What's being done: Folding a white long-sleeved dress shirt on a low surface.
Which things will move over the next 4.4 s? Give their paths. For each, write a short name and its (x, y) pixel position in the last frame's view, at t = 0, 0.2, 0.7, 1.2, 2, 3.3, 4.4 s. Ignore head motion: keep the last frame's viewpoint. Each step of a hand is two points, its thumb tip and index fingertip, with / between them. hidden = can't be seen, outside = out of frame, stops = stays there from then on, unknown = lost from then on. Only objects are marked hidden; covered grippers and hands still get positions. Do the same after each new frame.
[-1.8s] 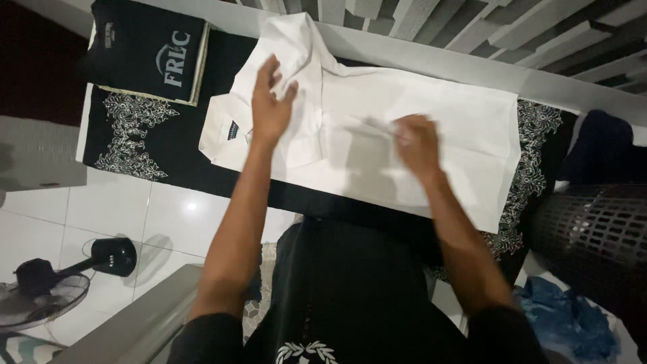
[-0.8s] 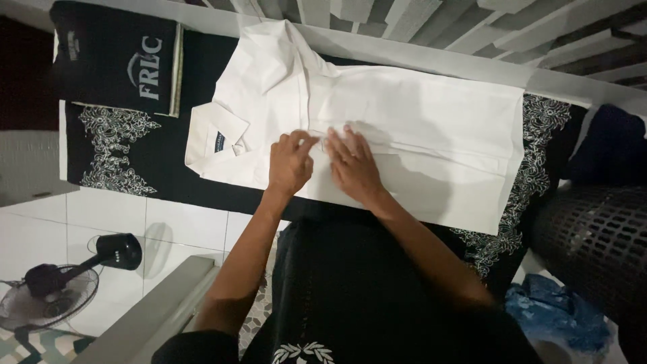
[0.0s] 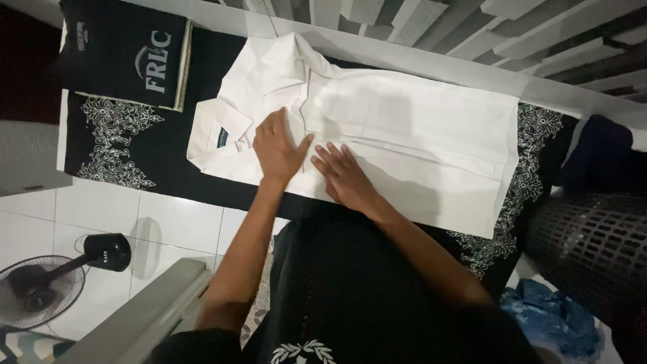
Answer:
white long-sleeved dress shirt: (356, 140) (356, 140) (356, 140) (358, 145) (363, 147) (368, 165) (369, 171)
left hand: (312, 137)/(284, 108) (318, 139)/(284, 113) (318, 136)/(277, 110) (330, 121)/(307, 93) (329, 136)/(300, 98) (253, 151)/(253, 156) (295, 160)/(281, 145)
right hand: (330, 183)/(314, 159) (344, 179)/(348, 149) (476, 129)/(491, 119) (490, 110)/(502, 111) (501, 164)/(502, 154) (495, 202)/(504, 197) (460, 189)/(474, 177)

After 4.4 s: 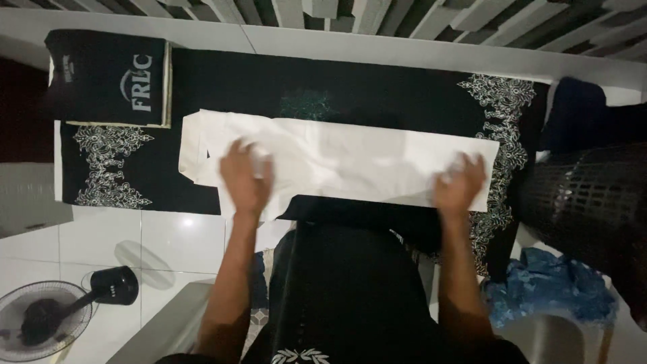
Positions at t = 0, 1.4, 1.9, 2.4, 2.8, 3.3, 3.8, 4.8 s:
left hand: (268, 158)/(252, 144) (326, 146)/(315, 120) (264, 137)/(246, 110) (211, 102)/(205, 104) (215, 115)/(210, 108) (295, 140)/(288, 116) (317, 147)/(304, 118) (309, 153)/(279, 129)
right hand: (440, 171)/(453, 157) (463, 151)/(484, 131) (385, 155)/(393, 131) (390, 156)/(397, 134) (391, 156)/(397, 134) (349, 146)/(352, 124) (436, 162)/(448, 136) (476, 158)/(495, 135)

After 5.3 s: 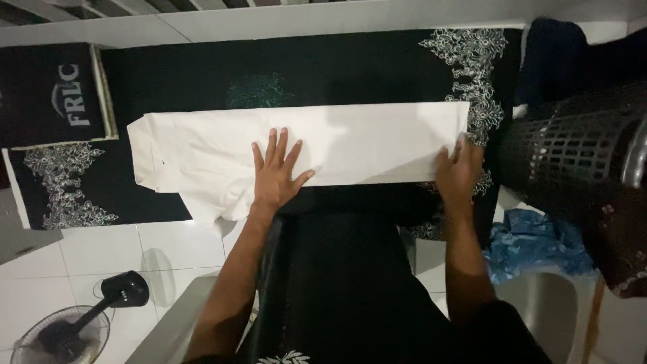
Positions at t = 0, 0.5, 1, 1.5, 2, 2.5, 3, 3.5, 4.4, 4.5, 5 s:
left hand: (311, 170)/(297, 139) (315, 177)/(304, 143) (313, 170)/(302, 143) (314, 172)/(301, 143) (334, 158)/(322, 126) (339, 158)/(327, 129) (341, 159)/(331, 128) (339, 160)/(328, 129) (246, 146)/(220, 124) (217, 150)/(186, 132) (207, 200)/(165, 199)
right hand: (444, 150)/(463, 134) (448, 155)/(455, 149) (453, 157)/(456, 149) (444, 162)/(458, 151) (349, 163)/(346, 141) (417, 110)/(417, 104) (406, 108)/(406, 92) (419, 122)/(449, 96) (344, 144)/(352, 117) stops

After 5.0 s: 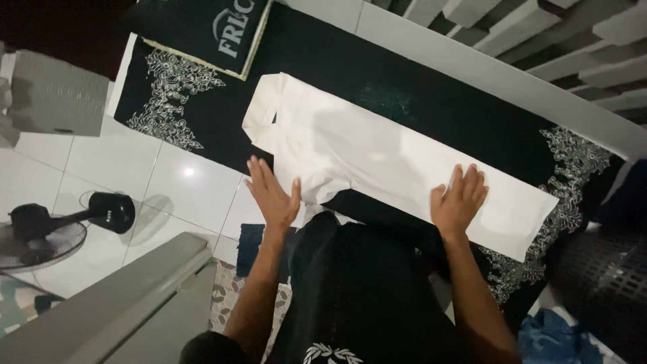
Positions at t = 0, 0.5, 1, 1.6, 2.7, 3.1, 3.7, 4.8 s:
white long-sleeved dress shirt: (389, 166) (381, 161) (368, 162) (377, 166) (381, 165) (382, 165) (385, 170) (378, 167)
left hand: (297, 178)/(263, 159) (280, 212)/(279, 209) (288, 185)/(297, 182) (322, 191)/(330, 173) (324, 143)/(328, 127) (292, 120)/(299, 100) (293, 115)/(294, 100) (331, 162)/(327, 126)
right hand: (440, 186)/(459, 166) (402, 181)/(411, 162) (308, 232)/(310, 217) (344, 185)/(345, 188) (434, 213)/(438, 186) (487, 209)/(503, 191) (514, 219)/(531, 203) (511, 216)/(527, 208)

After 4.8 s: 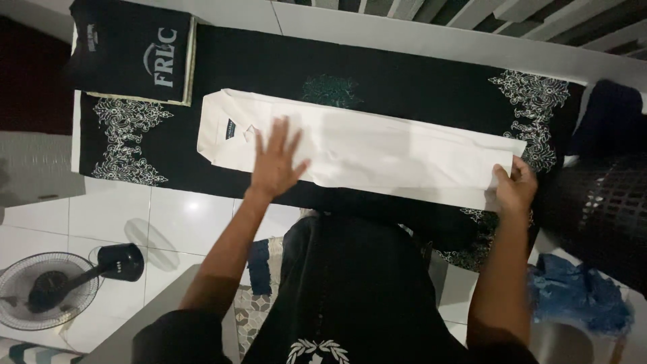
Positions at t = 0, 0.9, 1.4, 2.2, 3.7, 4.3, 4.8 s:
left hand: (306, 158)/(293, 124) (314, 174)/(313, 176) (304, 151)/(282, 136) (311, 133)/(288, 99) (295, 142)/(282, 114) (313, 172)/(316, 164) (309, 177)/(310, 163)
right hand: (496, 167)/(510, 155) (509, 161)/(518, 149) (492, 164)/(507, 152) (454, 161)/(478, 141) (415, 155)/(434, 132) (335, 185)/(337, 162) (329, 182)/(334, 176)

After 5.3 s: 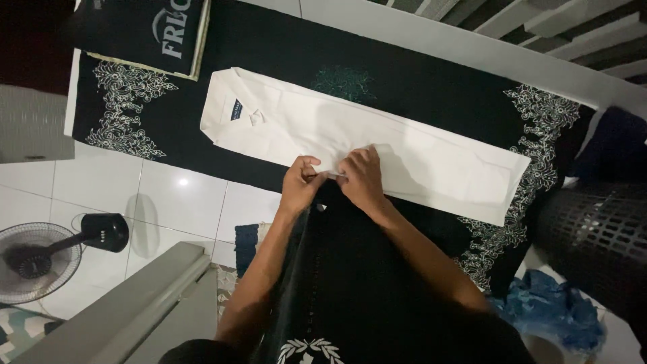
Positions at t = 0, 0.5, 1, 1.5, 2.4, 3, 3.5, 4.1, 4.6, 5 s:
white long-sleeved dress shirt: (362, 145) (359, 146) (367, 147) (367, 147) (367, 147) (368, 151) (328, 141) (322, 127) stops
left hand: (325, 173)/(319, 162) (314, 171)/(304, 162) (346, 172)/(343, 143) (333, 150)/(323, 123) (319, 137)/(303, 107) (412, 202)/(421, 178) (356, 153)/(382, 156) (345, 144)/(338, 124) (385, 146)/(387, 118) (385, 142)/(367, 106)
right hand: (342, 174)/(344, 171) (355, 191)/(346, 180) (353, 169)/(354, 145) (398, 166)/(420, 142) (485, 188)/(521, 181) (499, 188)/(495, 186) (384, 180)/(390, 182) (388, 144)/(416, 124) (401, 140)/(429, 119) (434, 133)/(449, 113)

